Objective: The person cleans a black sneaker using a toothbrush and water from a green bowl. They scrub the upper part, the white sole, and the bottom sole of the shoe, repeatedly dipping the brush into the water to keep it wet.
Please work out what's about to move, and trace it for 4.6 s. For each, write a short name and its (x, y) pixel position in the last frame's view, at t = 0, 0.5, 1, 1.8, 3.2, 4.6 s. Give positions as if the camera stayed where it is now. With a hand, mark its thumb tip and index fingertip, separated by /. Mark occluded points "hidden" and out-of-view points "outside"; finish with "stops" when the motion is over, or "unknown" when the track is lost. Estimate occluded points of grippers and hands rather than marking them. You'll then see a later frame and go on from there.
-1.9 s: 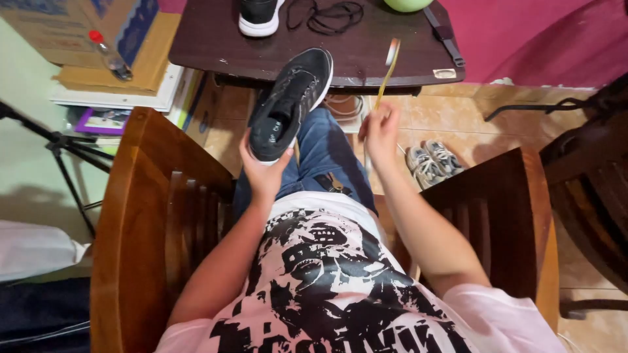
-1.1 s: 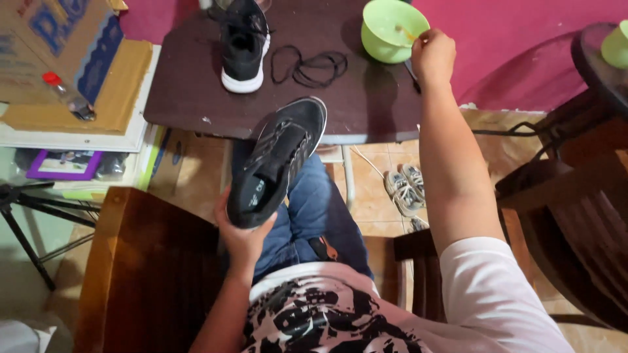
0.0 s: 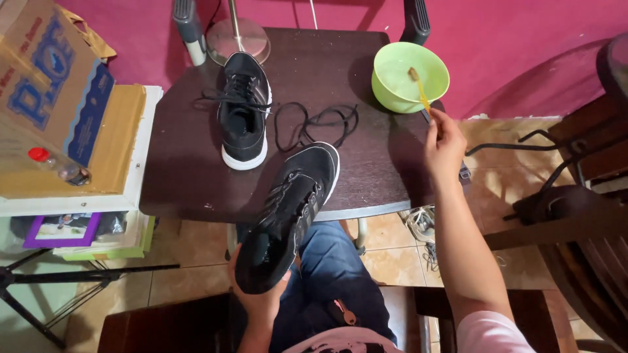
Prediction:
black sneaker without laces: (289, 214) (288, 207) (285, 202) (282, 202) (270, 239) (268, 236)
yellow toothbrush: (422, 94) (418, 98) (410, 94) (426, 96) (342, 220) (341, 241)
left hand: (289, 270)/(239, 247) (284, 270)/(245, 251) (281, 284)/(252, 259) (281, 254)/(252, 244) (269, 291)/(238, 282) (262, 286)/(233, 278)
right hand: (436, 121)/(432, 110) (427, 130)/(431, 110) (423, 124)/(420, 108) (431, 132)/(430, 119) (365, 233)/(356, 220) (360, 253)/(352, 242)

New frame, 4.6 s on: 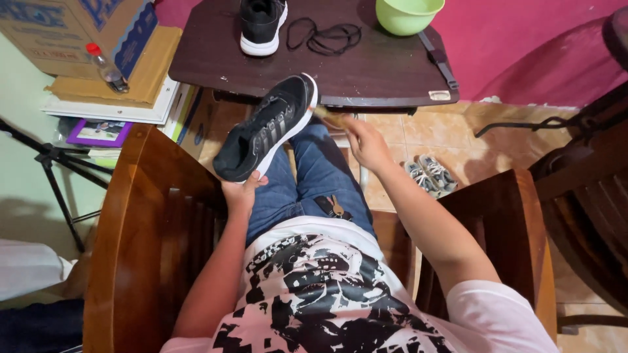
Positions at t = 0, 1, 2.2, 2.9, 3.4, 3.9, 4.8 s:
yellow toothbrush: (331, 118) (319, 114) (317, 95) (325, 100) (321, 103) (321, 114) (307, 135)
left hand: (258, 170)/(234, 162) (254, 166)/(232, 161) (262, 166)/(236, 159) (270, 165)/(230, 150) (277, 171)/(229, 151) (272, 169)/(228, 152) (283, 169)/(234, 156)
right hand: (347, 131)/(341, 119) (330, 136)/(325, 122) (327, 118)/(324, 105) (343, 122)/(337, 108) (343, 120)/(337, 109) (337, 128)/(331, 119) (322, 155)/(316, 146)

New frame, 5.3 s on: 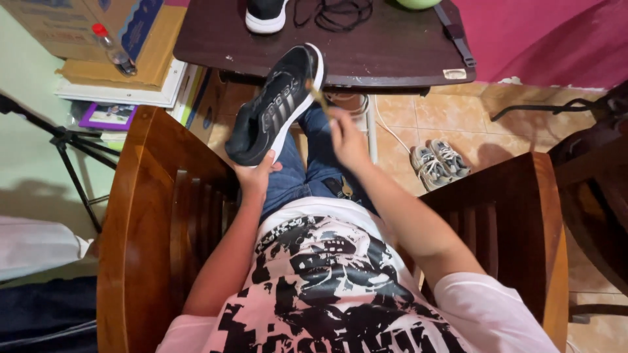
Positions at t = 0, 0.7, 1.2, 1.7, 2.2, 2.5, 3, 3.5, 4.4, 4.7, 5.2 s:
yellow toothbrush: (320, 100) (314, 94) (308, 113) (323, 74) (311, 95) (316, 95) (323, 98) (321, 95) (294, 119) (301, 114) (289, 132)
left hand: (273, 151)/(239, 140) (263, 150)/(246, 144) (261, 149)/(247, 145) (264, 147)/(244, 145) (272, 149)/(236, 143) (276, 149)/(233, 140) (279, 150)/(234, 138) (279, 149)/(237, 137) (275, 148)/(232, 138) (271, 147)/(235, 141) (258, 144)/(240, 142)
right hand: (332, 120)/(328, 110) (323, 113)/(320, 100) (320, 133)/(317, 122) (337, 98)/(333, 85) (330, 116)/(324, 104) (333, 117)/(328, 106) (341, 118)/(336, 108) (336, 116)/(330, 105) (314, 138)/(307, 125) (317, 137)/(310, 123) (302, 157)/(299, 144)

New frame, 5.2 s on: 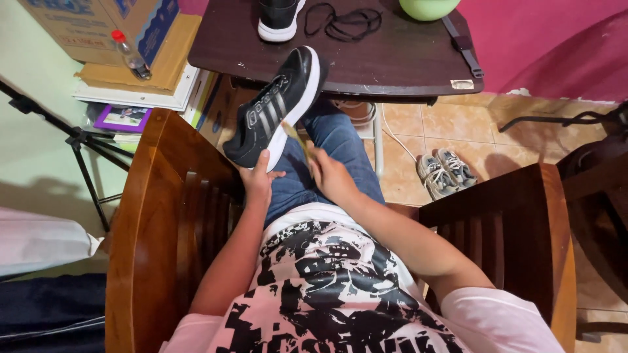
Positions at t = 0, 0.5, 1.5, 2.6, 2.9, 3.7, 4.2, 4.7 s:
black sneaker without laces: (275, 108) (272, 104) (270, 104) (278, 107) (284, 107) (291, 84) (300, 76) (305, 76)
yellow toothbrush: (297, 139) (306, 113) (318, 103) (313, 85) (305, 107) (395, 33) (467, 7) outside
left hand: (266, 150)/(249, 147) (262, 146)/(247, 146) (260, 142)/(247, 147) (271, 146)/(249, 144) (284, 148)/(247, 136) (280, 129)/(241, 119) (288, 115)/(253, 103) (290, 116)/(249, 100)
right hand: (309, 163)/(306, 151) (326, 134)/(320, 121) (336, 121)/(336, 117) (328, 117)/(325, 109) (327, 129)/(324, 119) (399, 42)/(399, 29) (475, 14)/(473, 9) outside

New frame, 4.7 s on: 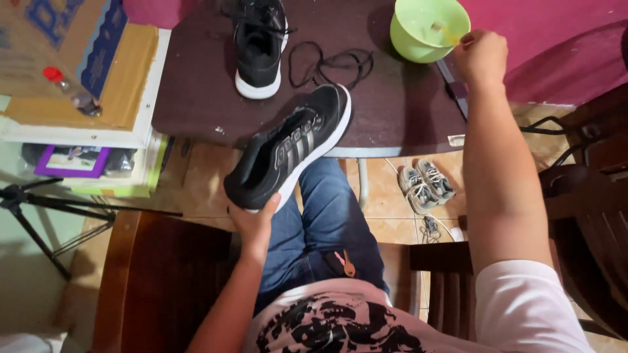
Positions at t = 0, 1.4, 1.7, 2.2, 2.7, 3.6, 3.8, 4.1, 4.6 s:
black sneaker without laces: (290, 147) (280, 140) (277, 138) (272, 140) (283, 167) (294, 185) stops
yellow toothbrush: (450, 36) (455, 32) (438, 41) (450, 32) (371, 104) (335, 192) (330, 196) (336, 192) (312, 208)
left hand: (277, 195)/(228, 177) (267, 189)/(247, 174) (258, 193)/(245, 176) (257, 197)/(247, 180) (265, 223)/(240, 203) (285, 233)/(241, 209) stops
right hand: (460, 45)/(462, 41) (460, 60)/(461, 53) (447, 70)/(449, 65) (453, 62)/(452, 51) (383, 127)/(378, 120) (358, 222)/(349, 208) (353, 224)/(346, 210) (356, 221)/(348, 206) (341, 234)/(330, 222)

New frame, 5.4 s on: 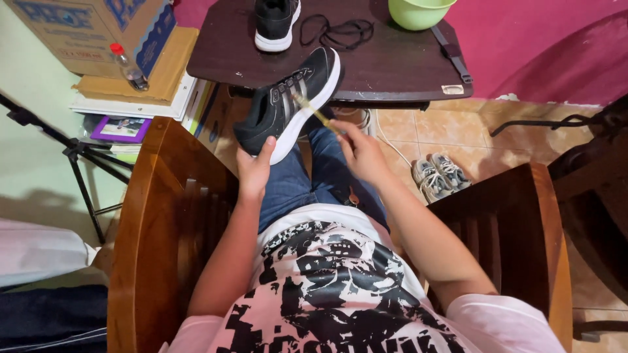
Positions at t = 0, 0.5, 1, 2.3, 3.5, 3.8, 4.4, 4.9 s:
yellow toothbrush: (316, 112) (302, 88) (303, 102) (301, 118) (313, 132) (303, 129) (328, 101) (290, 112)
left hand: (275, 135)/(249, 124) (276, 135)/(253, 128) (267, 131)/(255, 131) (272, 132)/(259, 130) (267, 134)/(255, 128) (262, 130)/(259, 132) (269, 134)/(262, 134) (271, 135)/(257, 131)
right hand: (340, 140)/(332, 124) (315, 119)/(312, 102) (321, 137)/(316, 118) (320, 148)/(314, 131) (330, 161)/(324, 147) (329, 158)/(318, 140) (353, 136)/(346, 119) (316, 141)/(307, 125)

